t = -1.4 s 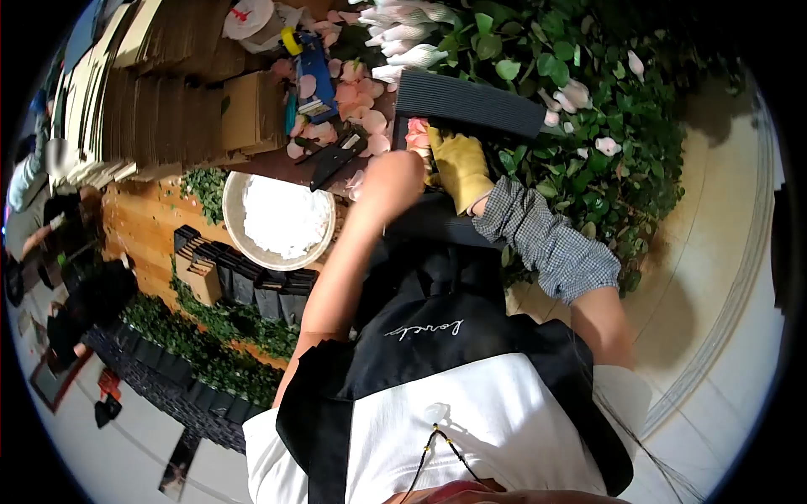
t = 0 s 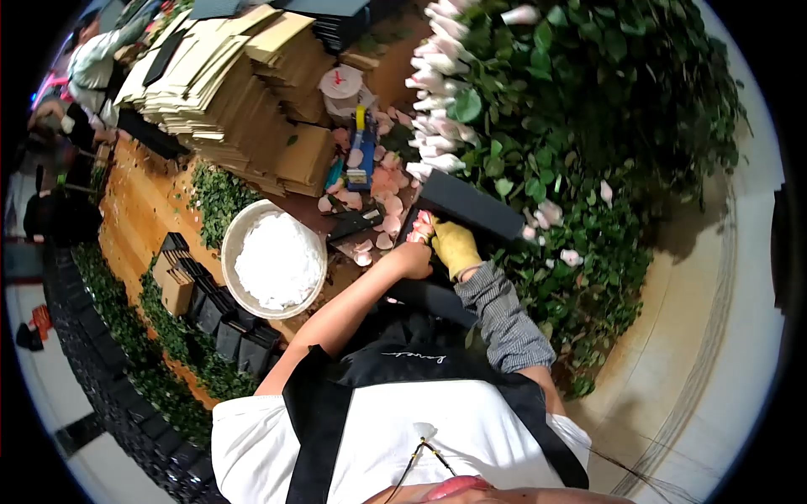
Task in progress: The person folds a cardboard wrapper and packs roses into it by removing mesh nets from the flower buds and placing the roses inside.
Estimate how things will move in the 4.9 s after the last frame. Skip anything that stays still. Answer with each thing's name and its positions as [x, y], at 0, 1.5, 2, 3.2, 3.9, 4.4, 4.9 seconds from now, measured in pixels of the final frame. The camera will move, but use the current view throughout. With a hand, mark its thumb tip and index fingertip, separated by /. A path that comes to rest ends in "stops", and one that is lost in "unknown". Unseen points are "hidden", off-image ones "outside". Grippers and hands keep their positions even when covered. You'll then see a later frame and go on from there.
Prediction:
black corrugated wrapper sheet: hidden outside [488, 58] [474, 178] [460, 209] [457, 221] [460, 216]
left hand: [429, 271]/[420, 262] [439, 277]/[435, 266] [431, 250]/[426, 244] [409, 249]/[390, 244] [466, 232]/[454, 208] [408, 204]/[413, 182] [325, 167]/[302, 147]
right hand: [434, 234]/[435, 229] outside [525, 187]/[528, 199] [434, 268]/[434, 226] [426, 271]/[428, 227] stops

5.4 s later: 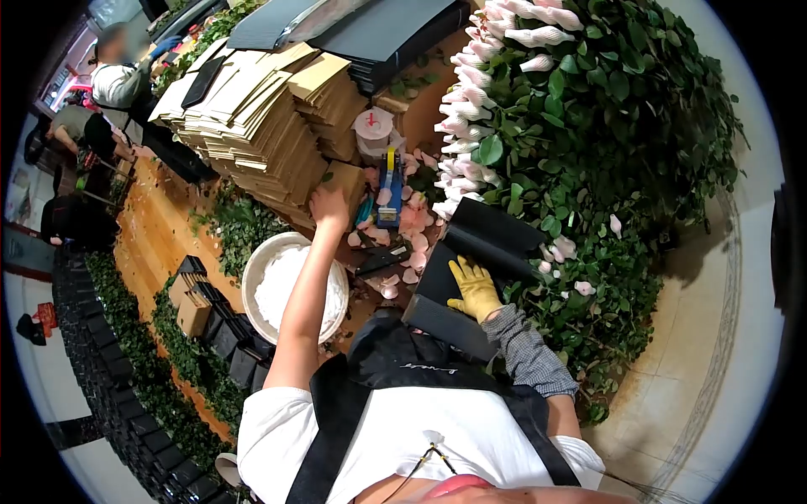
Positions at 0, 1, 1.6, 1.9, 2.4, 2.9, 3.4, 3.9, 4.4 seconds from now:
small stack of brown cardboard pieces: [344, 185] [342, 192] [343, 193] [331, 223] stops
brown cardboard piece: [343, 181] [341, 189] [342, 189] [328, 220] [332, 226] [334, 220] [286, 212] [434, 272] [448, 276]
left hand: [351, 204]/[340, 188] [356, 227]/[321, 220] [355, 224]/[323, 215] [344, 253]/[316, 240] [343, 263]/[318, 245] [338, 242]/[313, 225] [299, 232]/[302, 219] [422, 265]/[424, 274] [441, 276]/[426, 273]

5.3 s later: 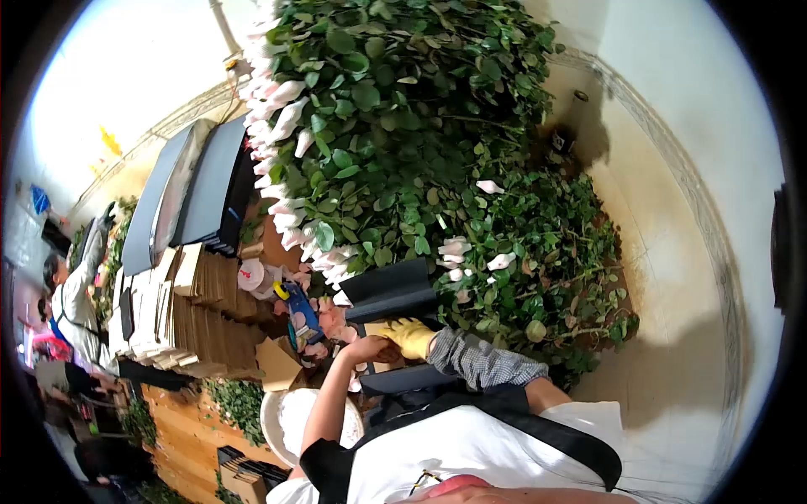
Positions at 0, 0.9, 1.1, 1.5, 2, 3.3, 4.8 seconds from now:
long-stemmed pink rose: hidden hidden hidden [359, 41] [422, 138] [326, 289] [434, 347]
left hand: [390, 344]/[396, 349] [399, 345]/[398, 351] [399, 344]/[395, 349] [398, 347]/[398, 351] [398, 347]/[396, 349] [400, 346]/[395, 347] [395, 363]/[396, 356]
right hand: [398, 348]/[384, 328] [359, 33]/[363, 14] [376, 55]/[374, 43] [383, 43]/[380, 38] [445, 112]/[436, 97] [349, 258]/[322, 253] [379, 196]/[375, 179]

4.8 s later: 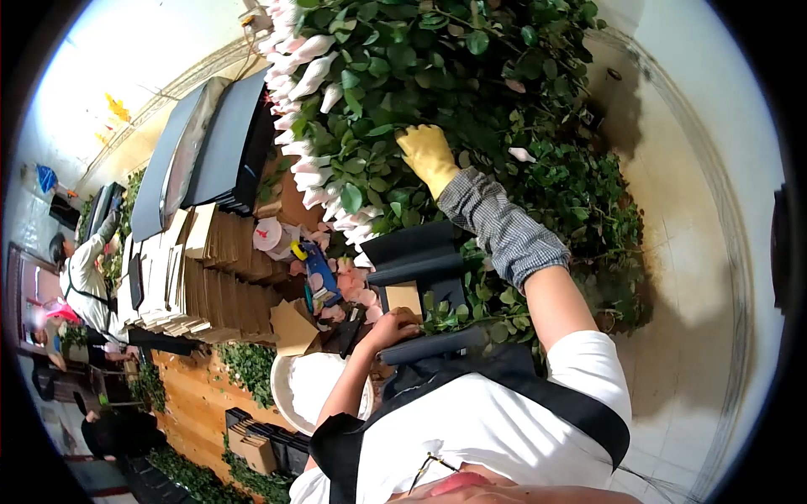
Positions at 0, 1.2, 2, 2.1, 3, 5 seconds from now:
long-stemmed pink rose: [397, 151] [390, 245] [393, 168] [394, 186] [430, 185] [648, 273]
long-stemmed pink rose: hidden [357, 216] [381, 150] [378, 178] [427, 160] [687, 263]
white mesh bud net: hidden [270, 235] hidden hidden [364, 136] hidden
right hand: [408, 155]/[405, 138] [430, 205]/[422, 199] [436, 155]/[430, 149] [431, 164]/[423, 158] [456, 176]/[450, 172] [677, 274]/[674, 269]

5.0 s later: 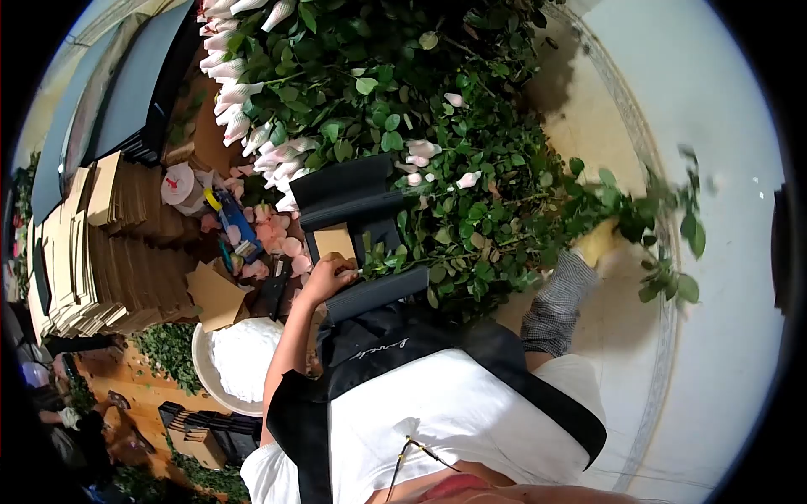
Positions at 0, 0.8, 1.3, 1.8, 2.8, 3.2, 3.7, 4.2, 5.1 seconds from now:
long-stemmed pink rose: [586, 214] [389, 138] [388, 221] [396, 248] [391, 251] [386, 253] [382, 255] stops
long-stemmed pink rose: [624, 208] [387, 96] [338, 188] [331, 193] [337, 210] [336, 233] [340, 279] [421, 229] [425, 220]
white mesh bud net: hidden [338, 52] [262, 177] [261, 179] [256, 189] [252, 227] [199, 344] [315, 230] [406, 244]
left hand: [353, 276]/[351, 268] [353, 275]/[351, 267] [353, 274]/[351, 266] [351, 275]/[349, 268] [346, 270]/[350, 255] [343, 272]/[347, 260] [345, 271]/[345, 257] [347, 267]/[336, 244] [403, 257]/[399, 228]
right hand: [616, 216]/[611, 212] [433, 146]/[435, 135] [430, 226]/[426, 199] [438, 257]/[427, 248] [419, 222]/[413, 203] [426, 241]/[426, 212] [427, 248]/[416, 230] [512, 194]/[508, 186] [476, 207]/[471, 195]

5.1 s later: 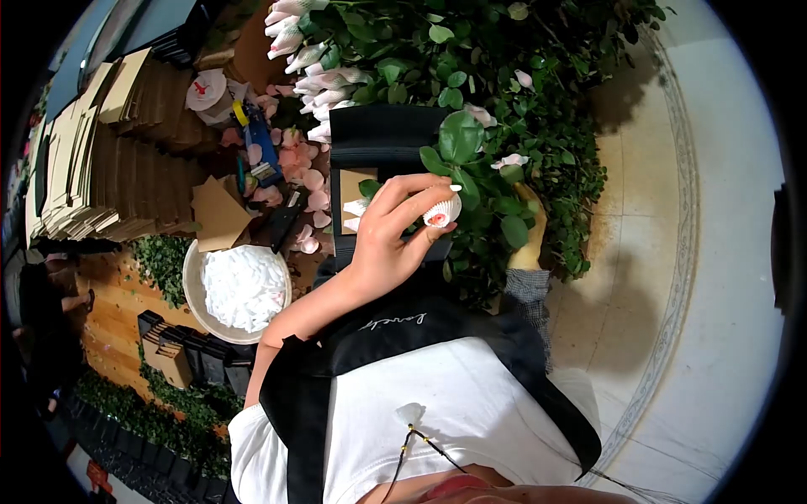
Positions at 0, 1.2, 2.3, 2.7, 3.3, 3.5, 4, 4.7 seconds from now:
long-stemmed pink rose: [469, 192] [358, 205] [345, 238] [371, 239] [353, 222] [349, 223] [342, 224] [336, 231]
white mesh bud net: [441, 210] [344, 190] hidden hidden hidden hidden hidden hidden
left hand: [443, 226]/[450, 193] [362, 211]/[362, 197] [328, 263]/[304, 230] [369, 253]/[351, 219] [363, 250]/[339, 239] [357, 245]/[328, 237] [360, 247]/[349, 244] [342, 261]/[338, 253]
right hand: [520, 194]/[517, 180] [373, 206]/[369, 192] [366, 238]/[346, 219] [382, 244]/[359, 215] [364, 223]/[354, 204] [361, 224]/[355, 202] [357, 227]/[347, 204] [350, 230]/[340, 214]

